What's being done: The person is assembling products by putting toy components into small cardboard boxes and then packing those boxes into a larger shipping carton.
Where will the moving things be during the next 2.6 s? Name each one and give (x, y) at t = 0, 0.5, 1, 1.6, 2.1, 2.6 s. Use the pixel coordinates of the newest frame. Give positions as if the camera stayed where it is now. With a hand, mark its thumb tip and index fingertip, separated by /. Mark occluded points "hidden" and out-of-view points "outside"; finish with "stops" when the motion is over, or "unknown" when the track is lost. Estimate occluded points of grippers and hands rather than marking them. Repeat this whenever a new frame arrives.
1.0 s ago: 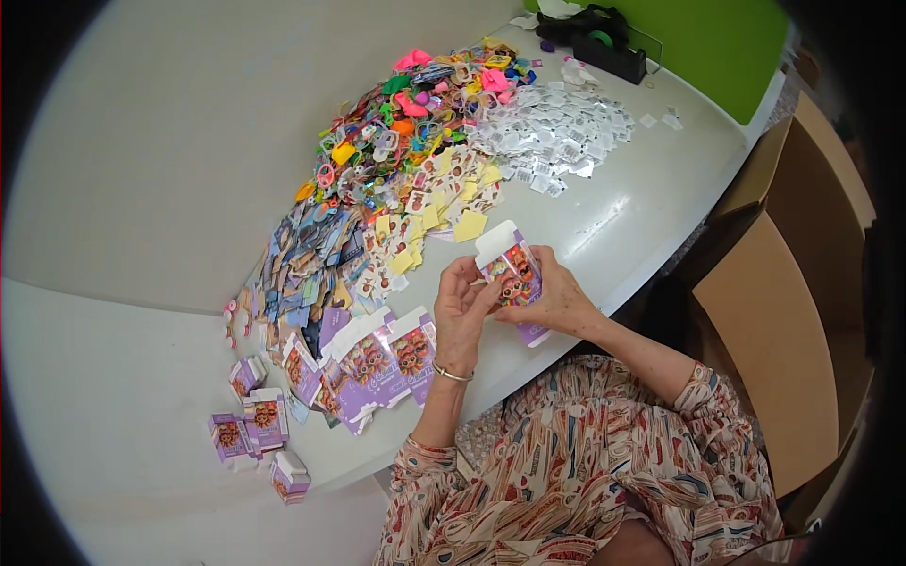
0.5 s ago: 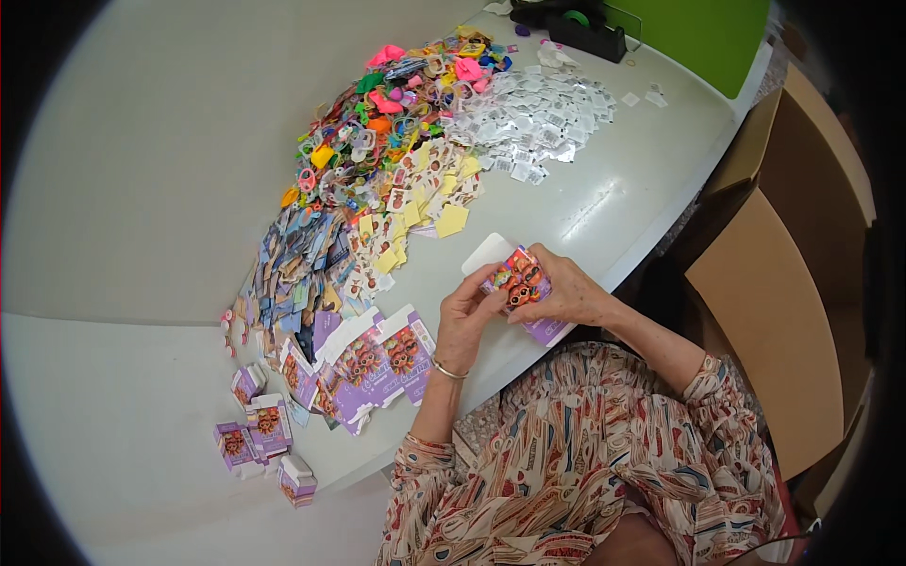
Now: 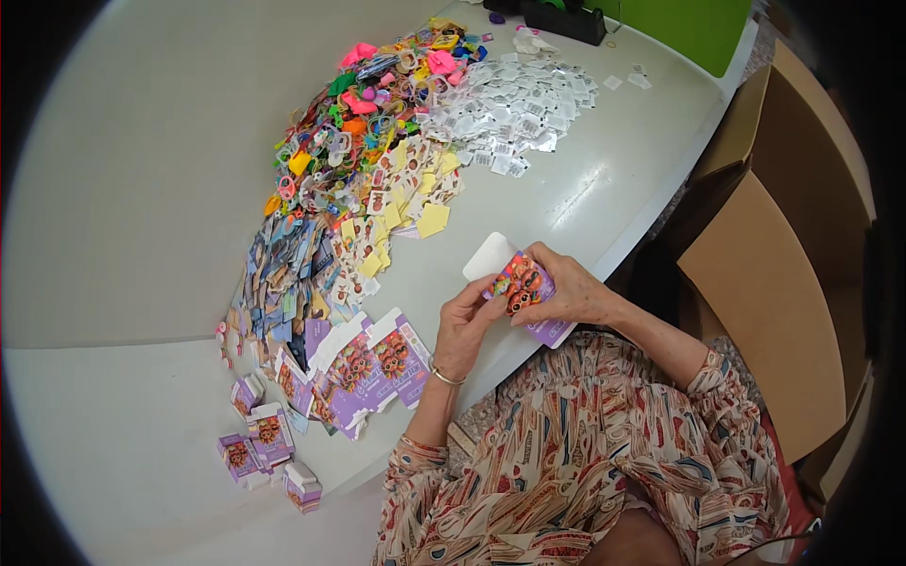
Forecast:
small purple printed cardboard box: (531, 294) (546, 308) (548, 303) (550, 314) (549, 318) (556, 319)
left hand: (501, 301)/(499, 275) (524, 321)/(513, 249) (520, 306)/(509, 259) (504, 298)/(503, 279) (497, 295)/(501, 282) (509, 319)/(511, 286)
right hand: (516, 322)/(523, 267) (539, 332)/(533, 308) (534, 323)/(533, 301) (538, 337)/(535, 309) stops

